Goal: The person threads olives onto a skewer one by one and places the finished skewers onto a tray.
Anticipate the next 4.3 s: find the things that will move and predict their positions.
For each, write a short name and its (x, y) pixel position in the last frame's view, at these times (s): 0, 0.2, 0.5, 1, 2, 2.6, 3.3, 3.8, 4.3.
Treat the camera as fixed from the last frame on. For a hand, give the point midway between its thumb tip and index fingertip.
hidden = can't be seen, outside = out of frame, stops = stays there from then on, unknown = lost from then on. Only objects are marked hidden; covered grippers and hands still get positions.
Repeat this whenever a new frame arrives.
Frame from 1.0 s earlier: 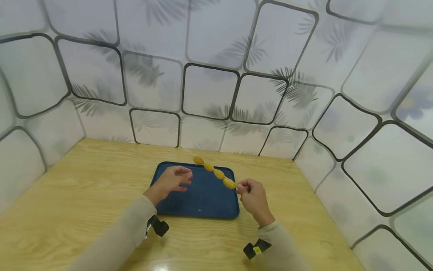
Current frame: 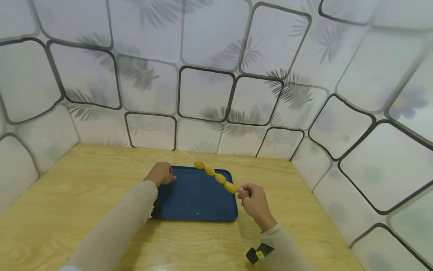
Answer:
wooden skewer with yellow olives: (210, 172) (210, 172) (210, 174) (209, 182) (210, 189) stops
yellow olive: hidden hidden hidden (171, 165) (169, 169) (170, 172) stops
left hand: (173, 176) (172, 178) (173, 178) (170, 161) (168, 165) (169, 169) (169, 173) stops
right hand: (239, 191) (239, 192) (240, 193) (241, 195) (244, 194) (246, 192) (245, 192) (245, 194) (247, 196)

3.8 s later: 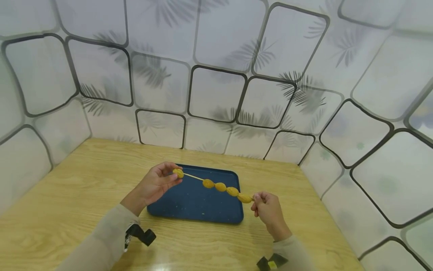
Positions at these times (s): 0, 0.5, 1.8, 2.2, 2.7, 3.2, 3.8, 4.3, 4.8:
wooden skewer with yellow olives: (219, 187) (220, 188) (221, 184) (220, 184) (218, 183) (215, 183) stops
yellow olive: (178, 173) (179, 173) (181, 171) (183, 173) (184, 175) (188, 177) (190, 176) stops
left hand: (178, 172) (179, 173) (181, 167) (183, 169) (185, 171) (188, 172) (190, 174) (191, 172) (183, 169)

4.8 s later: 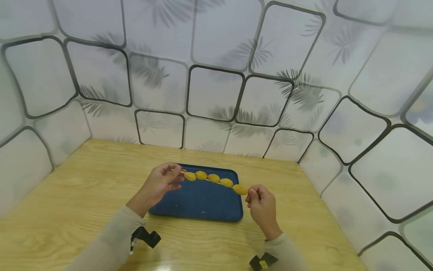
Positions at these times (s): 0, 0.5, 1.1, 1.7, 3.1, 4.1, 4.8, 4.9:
wooden skewer with yellow olives: (214, 179) (217, 179) (222, 179) (222, 180) (224, 172) (200, 177) (196, 182) (196, 182)
yellow olive: (190, 176) (194, 176) (199, 176) (199, 177) (205, 166) (182, 177) (178, 179) (178, 180)
left hand: (182, 168) (177, 166) (173, 171) (165, 195) (156, 181) (153, 194) stops
right hand: (248, 190) (251, 189) (256, 191) (256, 192) (255, 187) (228, 184) (222, 190) (223, 191)

